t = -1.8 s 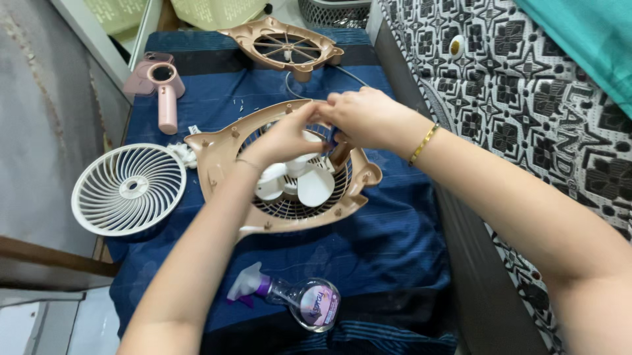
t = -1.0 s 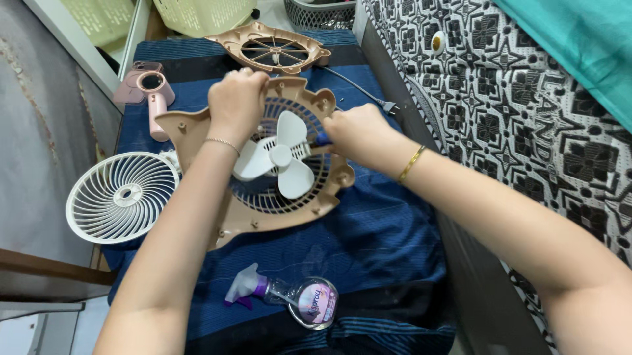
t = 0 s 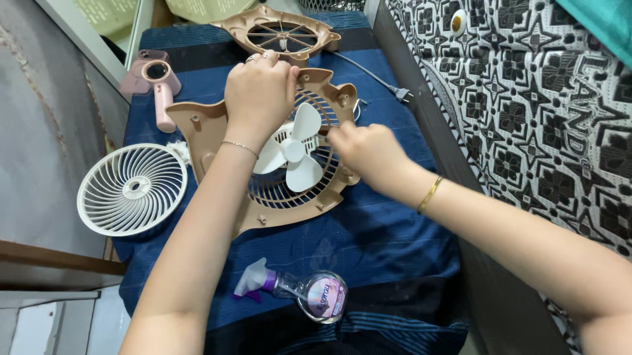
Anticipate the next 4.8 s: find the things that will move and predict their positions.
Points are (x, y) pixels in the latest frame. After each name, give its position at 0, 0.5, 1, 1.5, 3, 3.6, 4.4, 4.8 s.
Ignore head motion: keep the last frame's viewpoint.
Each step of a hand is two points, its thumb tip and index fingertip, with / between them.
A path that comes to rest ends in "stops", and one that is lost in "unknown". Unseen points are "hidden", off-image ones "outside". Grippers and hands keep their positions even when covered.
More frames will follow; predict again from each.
blue-handled screwdriver: (326, 136) (334, 146) (334, 147) hidden (339, 155) (339, 151) (397, 138) (388, 134)
left hand: (295, 69)/(283, 77) (300, 73)/(289, 80) (298, 73)/(289, 83) (300, 75)/(290, 83) (303, 79)/(292, 84) (303, 78)/(291, 84) (254, 102)/(259, 86) (256, 103)/(260, 85)
right hand: (344, 155)/(342, 144) (342, 159)/(347, 145) (352, 164)/(347, 154) (343, 162)/(338, 144) (342, 155)/(351, 151) (339, 153)/(349, 146) (402, 142)/(399, 153) (384, 144)/(399, 143)

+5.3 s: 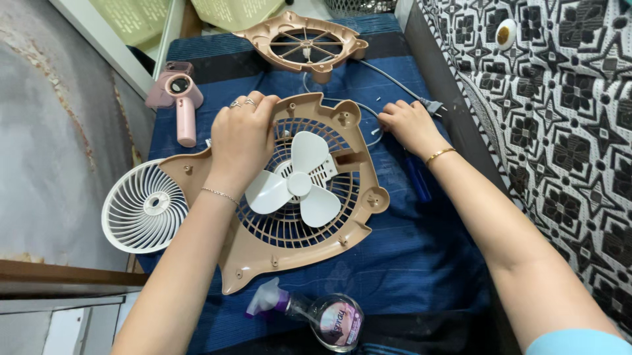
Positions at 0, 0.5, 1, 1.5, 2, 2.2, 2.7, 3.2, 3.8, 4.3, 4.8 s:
tan fan housing with white blades: (292, 187) (285, 184) (294, 195) (297, 196) (298, 197) (299, 198) (299, 201) (303, 202) stops
silver hex key: (376, 131) (356, 152) hidden hidden hidden hidden hidden hidden hidden hidden (323, 210)
left hand: (270, 123)/(274, 104) (270, 116)/(278, 97) (280, 119)/(290, 102) (278, 123)/(289, 104) (286, 123)/(292, 105) (290, 122)/(292, 109) (287, 128)/(297, 108) (294, 131)/(301, 106) (300, 133)/(301, 107) (302, 130)/(303, 116) (300, 132)/(302, 114)
right hand: (386, 127)/(386, 126) (373, 142)/(370, 136) (351, 170)/(349, 166) (351, 176)/(350, 170) (347, 171)/(349, 166) (338, 173)/(348, 167) (355, 178)/(348, 168) (347, 175)/(347, 173) (340, 160)/(343, 177) (345, 172)/(346, 188) (368, 198)/(340, 182)

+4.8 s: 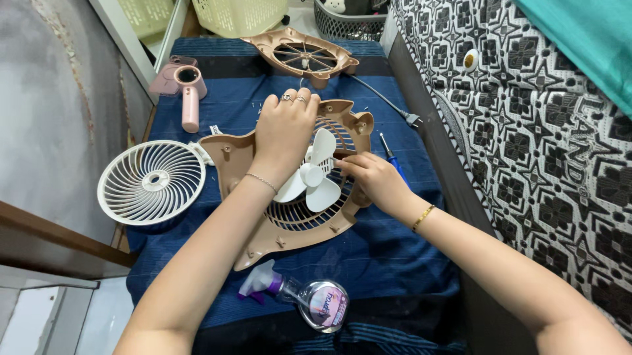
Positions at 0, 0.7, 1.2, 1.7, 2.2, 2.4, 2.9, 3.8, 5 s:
tan fan housing with white blades: (304, 178) (304, 176) (296, 177) (298, 176) (295, 180) (293, 180) (278, 159) (271, 164) (293, 166)
blue-handled screwdriver: (393, 162) (393, 162) (393, 162) (393, 162) (393, 162) (393, 162) (404, 140) (380, 154) (385, 170)
silver hex key: (336, 161) (335, 156) (333, 156) (330, 157) (372, 150) (366, 165) (366, 165) (366, 165) hidden
left hand: (307, 115)/(310, 99) (305, 111)/(309, 94) (288, 110)/(295, 97) (295, 111)/(299, 93) (279, 117)/(289, 99) (278, 121)/(287, 100) (269, 95)/(282, 82) (251, 103)/(259, 84) (195, 150)/(194, 143)
right hand: (358, 179)/(336, 162) (341, 150)/(336, 154) (351, 168)/(337, 154) (335, 161)/(340, 156) (378, 159)/(378, 153) (383, 172)/(385, 161) (394, 160)/(397, 152) (386, 166)/(388, 165) (300, 165)/(300, 157)

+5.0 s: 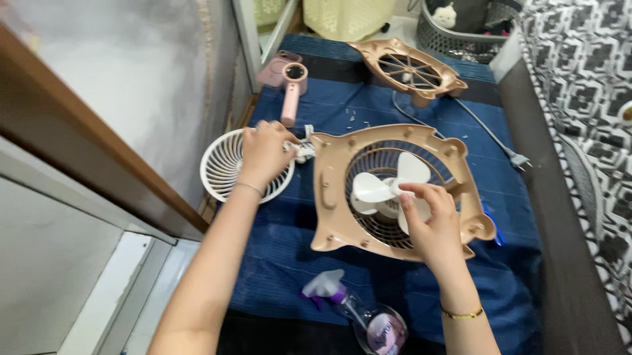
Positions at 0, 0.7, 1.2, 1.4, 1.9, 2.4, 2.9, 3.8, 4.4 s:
tan fan housing with white blades: (395, 194) (395, 194) (395, 194) (395, 194) (395, 194) (382, 194) (383, 193) (386, 191) (394, 198)
small white tissue wad: (293, 148) (279, 118) (395, 159) (463, 183) hidden hidden hidden (433, 188) (306, 126)
left hand: (295, 152)/(296, 146) (282, 107)/(281, 105) (408, 171)/(413, 144) (448, 176)/(462, 144) (363, 160)/(362, 137) (325, 149)/(336, 133) (325, 148)/(336, 133) (323, 141)/(335, 127) (241, 205)/(223, 192)
right hand: (402, 197)/(403, 188) (400, 198)/(401, 188) (426, 179)/(429, 155) (437, 186)/(451, 169) (424, 189)/(424, 195) (430, 212)/(426, 216) (425, 204)/(422, 212) (438, 193)/(435, 194) (313, 127)/(311, 124)

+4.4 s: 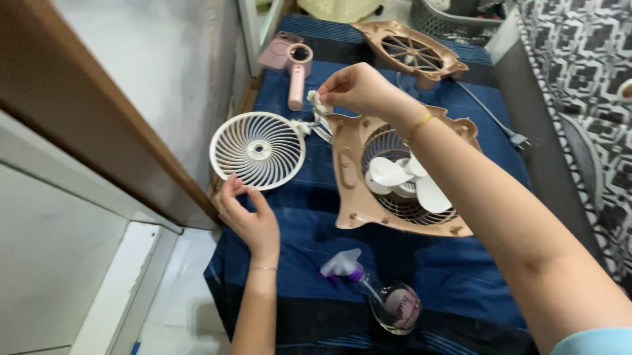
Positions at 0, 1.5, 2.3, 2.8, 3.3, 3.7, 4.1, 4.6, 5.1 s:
tan fan housing with white blades: (407, 176) (395, 173) (389, 142) (396, 150) (407, 156) (407, 155) (410, 156) (408, 159) (405, 162)
blue-handled screwdriver: hidden (476, 185) (523, 186) (454, 184) (442, 166) (443, 169) (443, 171) stops
small white tissue wad: (318, 102) (319, 153) stops
left hand: (251, 187)/(232, 174) (406, 109)/(401, 101) (424, 69)/(397, 71) (432, 86)/(416, 79) (453, 89)/(438, 87) (448, 91)/(434, 89) (452, 93)/(432, 95) (457, 92)/(430, 95) (451, 97)/(428, 100)
right hand: (323, 104)/(320, 100) (464, 202)/(482, 186) (515, 200)/(527, 182) (450, 195)/(452, 187) (448, 182)/(453, 176) (435, 173)/(447, 172) (438, 186)/(453, 174) (436, 186)/(438, 188) (448, 187)/(451, 186)

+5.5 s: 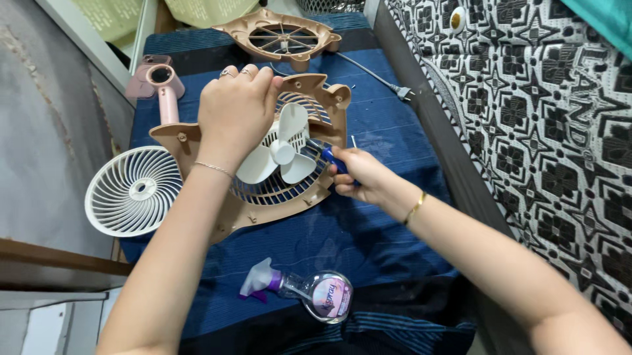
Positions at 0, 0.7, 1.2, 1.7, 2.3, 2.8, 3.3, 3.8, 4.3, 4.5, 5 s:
tan fan housing with white blades: (273, 156) (279, 175) (276, 182) (278, 181) (284, 170) (274, 166) (274, 165) (271, 159) (274, 168) (274, 166) (276, 163)
blue-handled screwdriver: (332, 158) (327, 207) (337, 195) hidden hidden hidden (296, 148) (295, 155) (300, 156) stops
left hand: (281, 79)/(264, 89) (265, 96)/(252, 105) (255, 104)/(243, 119) (259, 104)/(247, 117) (261, 100)/(256, 103) (308, 163)/(294, 148) (302, 160)/(304, 146) (301, 161)/(289, 138) (315, 163)/(296, 153) (311, 161)/(300, 152) (290, 155)/(296, 147)
right hand: (334, 151)/(331, 158) (325, 220)/(327, 197) (340, 208)/(340, 190) (327, 195)/(316, 189) (303, 157)/(311, 153) (266, 138)/(260, 121) (317, 146)/(301, 136) (296, 144)/(299, 132) (310, 152)/(300, 144) (312, 159)/(303, 141) (318, 163)/(298, 138)

